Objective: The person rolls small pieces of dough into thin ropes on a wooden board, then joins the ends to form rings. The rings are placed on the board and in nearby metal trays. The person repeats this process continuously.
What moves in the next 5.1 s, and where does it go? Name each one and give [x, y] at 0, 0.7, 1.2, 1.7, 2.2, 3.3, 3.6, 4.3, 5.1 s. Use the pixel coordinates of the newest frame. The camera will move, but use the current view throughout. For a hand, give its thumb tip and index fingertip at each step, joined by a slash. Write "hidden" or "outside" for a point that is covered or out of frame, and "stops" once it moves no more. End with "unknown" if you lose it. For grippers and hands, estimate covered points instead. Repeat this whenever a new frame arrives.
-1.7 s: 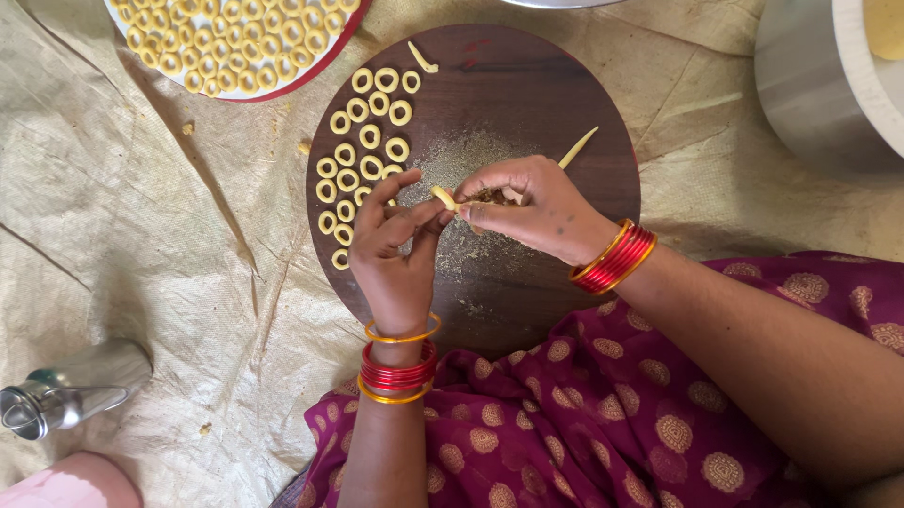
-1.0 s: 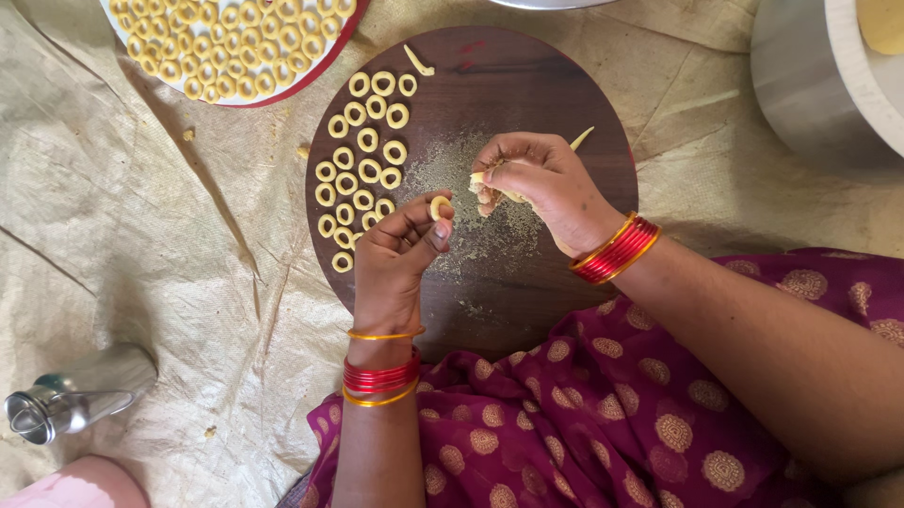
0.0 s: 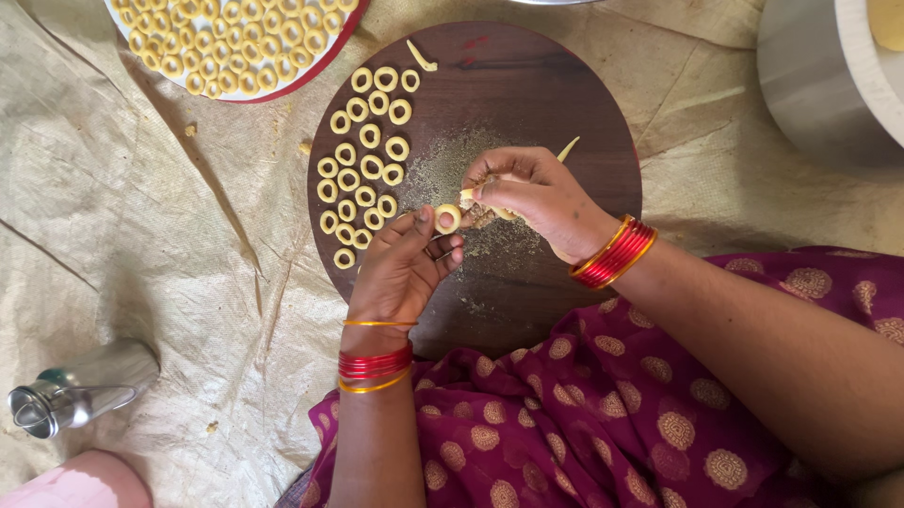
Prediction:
long dough rope: [508, 213] [516, 208] [520, 206] [502, 215] [496, 189] [496, 172] [496, 182] [482, 191] [512, 182]
small dough ring: [446, 219] [413, 201] [419, 199] stops
left hand: [423, 210]/[444, 216] [415, 208]/[408, 199] [465, 206]/[441, 172] [460, 213]/[462, 208] [454, 212]/[452, 201] [465, 234]/[480, 226] [444, 222]/[455, 212] [449, 201]/[442, 180] [449, 191]/[448, 176]
right hand: [476, 192]/[466, 198] [485, 180]/[474, 179] [509, 127]/[464, 181] [521, 116]/[471, 186] [486, 205]/[483, 189] [491, 183]/[471, 159] [488, 188]/[483, 174] [472, 205]/[466, 187] [509, 148]/[506, 157]

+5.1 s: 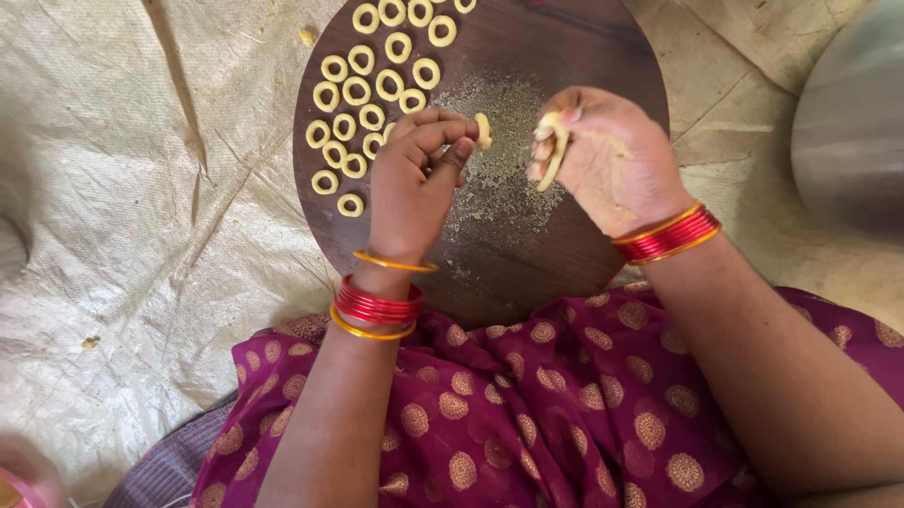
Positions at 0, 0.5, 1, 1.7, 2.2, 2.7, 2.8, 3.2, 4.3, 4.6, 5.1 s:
long dough rope: [558, 148] [561, 144] [548, 152] [558, 147] [559, 149] [534, 161] [533, 158] [517, 150] [576, 138] [560, 140] [553, 155]
small dough ring: [482, 131] [474, 151] [488, 161] [441, 142] [450, 143] [459, 134] stops
left hand: [477, 140]/[480, 123] [481, 165]/[474, 152] [480, 174]/[485, 157] [445, 153]/[444, 145] [446, 150]/[438, 148] [496, 154]/[508, 125] [493, 154]/[498, 138] [469, 155]/[471, 144] [451, 141]/[429, 152] [416, 140]/[390, 156] [407, 151]/[371, 154]
right hand: [570, 111]/[559, 120] [573, 105]/[559, 114] [541, 117]/[526, 130] [556, 104]/[542, 114] [558, 107]/[547, 114] [584, 78]/[498, 138] [587, 74]/[502, 144] [536, 167]/[527, 157] [479, 223]/[475, 130] [463, 237]/[463, 135] [458, 253]/[459, 150]

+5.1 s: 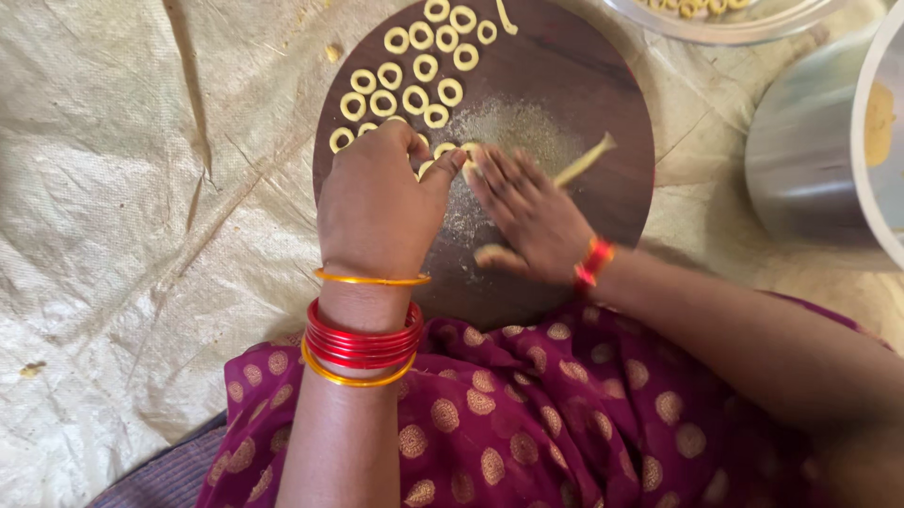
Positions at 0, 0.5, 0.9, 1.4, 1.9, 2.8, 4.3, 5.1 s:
long dough rope: [565, 175] [564, 191] [560, 202] [550, 212] [530, 172] [567, 187] [583, 143] [592, 154]
left hand: [458, 153]/[414, 156] [458, 163]/[408, 170] [458, 165]/[404, 171] [450, 166]/[398, 175] [451, 167]/[401, 181] [527, 214]/[513, 208] [551, 165]/[558, 159] [561, 150]/[555, 137]
right hand: [471, 262]/[474, 167] [468, 269]/[467, 189] [519, 229]/[508, 164] [556, 238]/[547, 162] [523, 150]/[514, 78] [608, 196]/[595, 162] [589, 156]/[580, 140] [584, 158]/[567, 154]

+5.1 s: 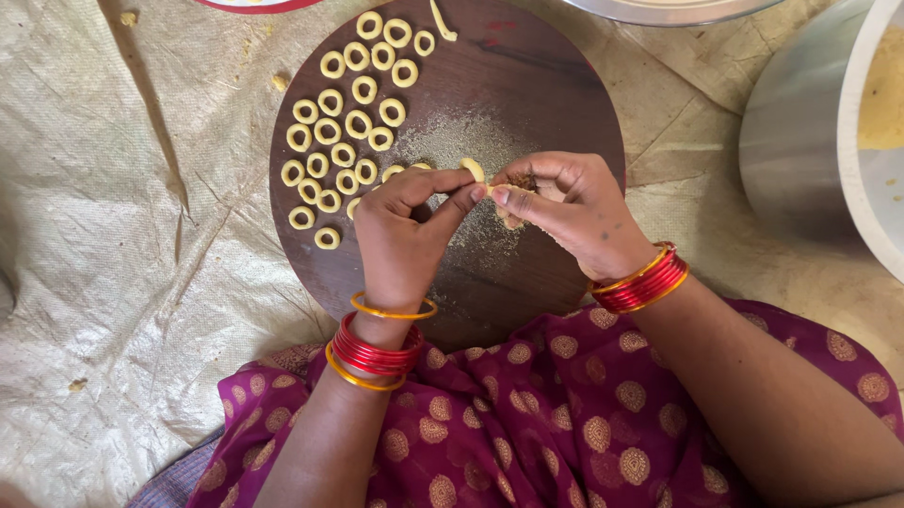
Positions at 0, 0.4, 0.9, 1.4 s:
long dough rope: [511, 189] [523, 202] [539, 167] [530, 182]
small dough ring: [475, 171] [486, 176] [484, 193] [480, 198]
left hand: [476, 189]/[467, 177] [482, 194]/[478, 174] [473, 196]/[484, 194] [476, 207]/[475, 204]
right hand: [500, 196]/[489, 189] [514, 182]/[501, 188] [557, 139]/[529, 146] [531, 161]/[513, 163]

